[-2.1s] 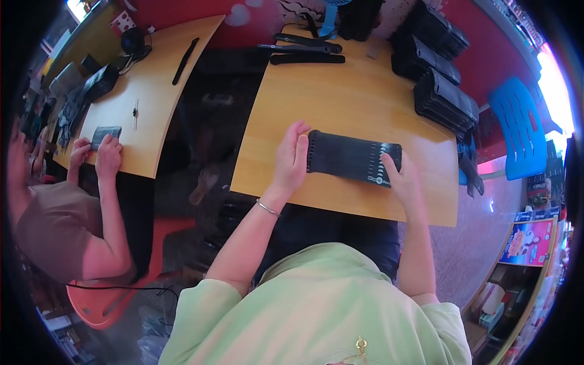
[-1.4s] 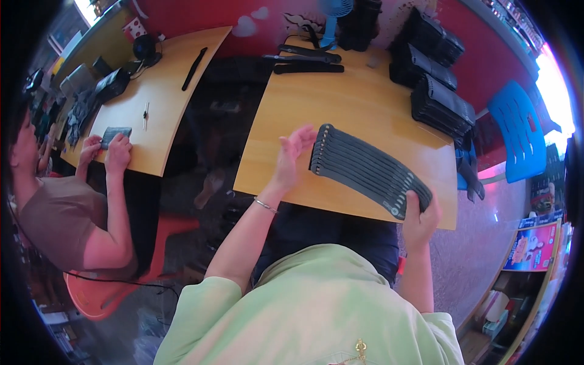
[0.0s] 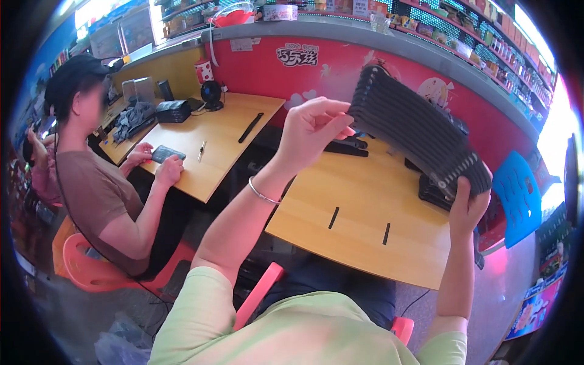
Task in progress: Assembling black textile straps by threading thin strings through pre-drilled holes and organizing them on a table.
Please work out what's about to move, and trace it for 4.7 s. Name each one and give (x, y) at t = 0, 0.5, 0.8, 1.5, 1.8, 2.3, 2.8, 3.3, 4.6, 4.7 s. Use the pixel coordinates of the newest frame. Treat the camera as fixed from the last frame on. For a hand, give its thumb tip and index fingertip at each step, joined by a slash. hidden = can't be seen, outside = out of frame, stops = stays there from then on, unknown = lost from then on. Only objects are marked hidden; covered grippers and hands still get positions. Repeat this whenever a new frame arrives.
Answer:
sheet of joined black straps: (418, 130) (452, 83) (456, 78) (459, 93) (457, 94) (447, 103) (421, 149) (374, 223) (362, 256) (362, 255)
left hand: (348, 118)/(354, 106) (378, 69)/(382, 35) (378, 48)/(382, 23) (384, 61)/(391, 35) (381, 62)/(388, 36) (374, 78)/(379, 52) (356, 135)/(359, 112) (318, 184)/(341, 193) (323, 231)/(330, 211) (326, 230)/(332, 210)
right hand: (464, 172)/(473, 156) (503, 129)/(511, 110) (506, 122)/(513, 103) (507, 134)/(511, 118) (505, 133)/(508, 115) (496, 136)/(502, 118) (470, 169)/(475, 150) (418, 258)/(406, 239) (394, 278)/(401, 262) (394, 276)/(403, 260)

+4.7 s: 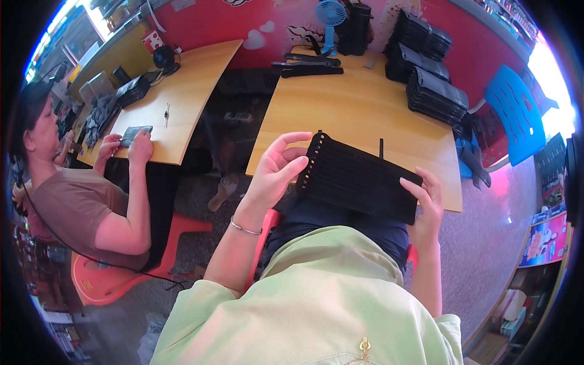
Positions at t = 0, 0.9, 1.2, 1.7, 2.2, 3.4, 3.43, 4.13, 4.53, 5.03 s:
sheet of joined black straps: (358, 179) (360, 165) (357, 167) (354, 167) (348, 169) (352, 173) (352, 173) (357, 182) (364, 178) (365, 173)
left hand: (308, 156)/(311, 132) (315, 172)/(315, 116) (311, 185)/(310, 116) (311, 191)/(307, 115) (305, 193)/(307, 119) (311, 173)/(309, 120) (311, 172)/(309, 122) (325, 165)/(325, 145) (332, 171)/(331, 156) (333, 169)/(335, 165)
right hand: (400, 200)/(407, 179) (393, 211)/(411, 169) (390, 217)/(410, 171) (387, 221)/(406, 172) (388, 223)/(398, 177) (393, 209)/(398, 179) (394, 207)/(398, 180) (404, 183)/(401, 176) stops

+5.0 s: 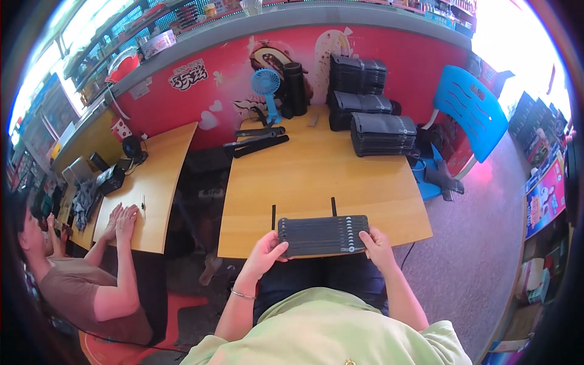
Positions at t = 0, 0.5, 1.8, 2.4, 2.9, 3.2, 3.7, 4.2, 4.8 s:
sheet of joined black straps: (322, 235) (328, 224) (389, 103) (386, 117) (383, 118) stops
left hand: (290, 241)/(292, 236) (294, 220)/(292, 221) (353, 97)/(359, 102) (359, 117)/(360, 109) (358, 117)/(357, 111) (356, 117)/(354, 111) (356, 119)/(354, 114) stops
right hand: (363, 230)/(360, 229) (367, 229)/(363, 223) (428, 112)/(424, 104) (415, 119)/(413, 111) (412, 120)/(412, 111) stops

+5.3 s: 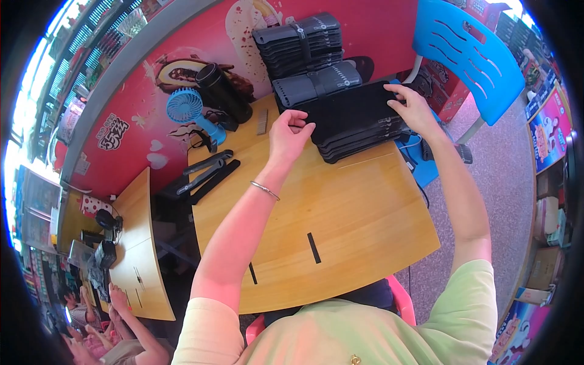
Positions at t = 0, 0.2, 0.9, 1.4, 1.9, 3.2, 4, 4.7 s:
narrow stack of black straps: (214, 181) (214, 181) (214, 181) (214, 181) (217, 181) (226, 260) (221, 266) (214, 274)
right hand: (394, 100)/(389, 83) (394, 101)/(390, 83) (391, 184)/(387, 180) (363, 214)/(363, 210) (361, 222)/(364, 218) (369, 189)/(363, 183) (317, 273)/(296, 262) (300, 282)/(277, 275)

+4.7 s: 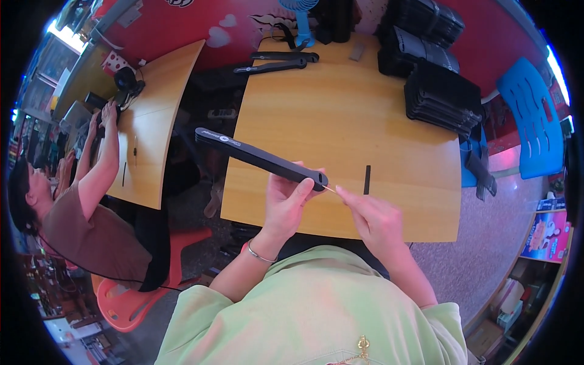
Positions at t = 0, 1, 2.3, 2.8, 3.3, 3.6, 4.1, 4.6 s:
narrow stack of black straps: (262, 159) (256, 186) (303, 135) (316, 136) (335, 140) (277, 134) (331, 149) (286, 204)
thin wooden toothpick: (331, 190) (334, 184) (324, 173) (344, 190) (343, 191) (339, 189) (332, 187) (433, 121)
left hand: (312, 180)/(303, 161) (318, 179)/(304, 162) (331, 190)/(329, 157) (320, 192)/(322, 177) (324, 175)/(326, 178) (291, 155)/(297, 163) (322, 186)/(326, 191) (265, 226)/(268, 229)
right hand: (356, 205)/(344, 185) (344, 195)/(340, 173) (350, 177)/(342, 167) (359, 193)/(351, 170) (360, 200)/(353, 183) (366, 198)/(362, 177) (342, 191)/(340, 178) (418, 134)/(414, 131)

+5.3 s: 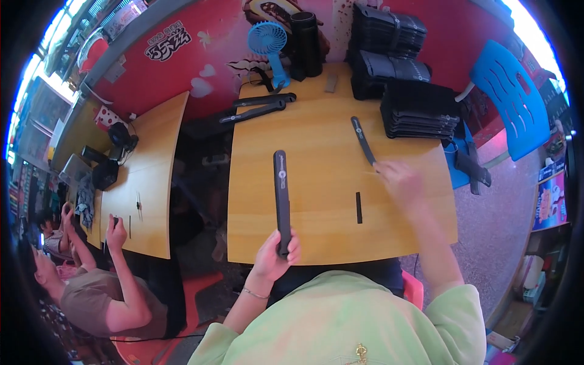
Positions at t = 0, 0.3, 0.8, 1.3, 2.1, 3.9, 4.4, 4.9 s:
narrow stack of black straps: (283, 203) (295, 194) (291, 196) (270, 194) (252, 215) (277, 187) (278, 194) (283, 191)
single black strap: (364, 144) (374, 145) (379, 149) (373, 150) stops
thin wooden toothpick: (386, 169) (378, 179) (381, 173) (325, 223) (322, 220) (313, 207) (330, 202) (378, 166)
left hand: (278, 227)/(293, 231) (296, 218)/(312, 217) (307, 226)/(312, 211) (303, 216)/(300, 200) (308, 219)/(292, 203) (316, 217)/(311, 196) (310, 229)/(312, 218) (295, 225)/(300, 217)
right hand: (386, 170)/(382, 162) (383, 179)/(383, 170) (386, 181)/(388, 167) (346, 229)/(333, 214) (341, 230)/(331, 215) (333, 213)/(321, 200) (353, 201)/(340, 187) (385, 174)/(385, 164)

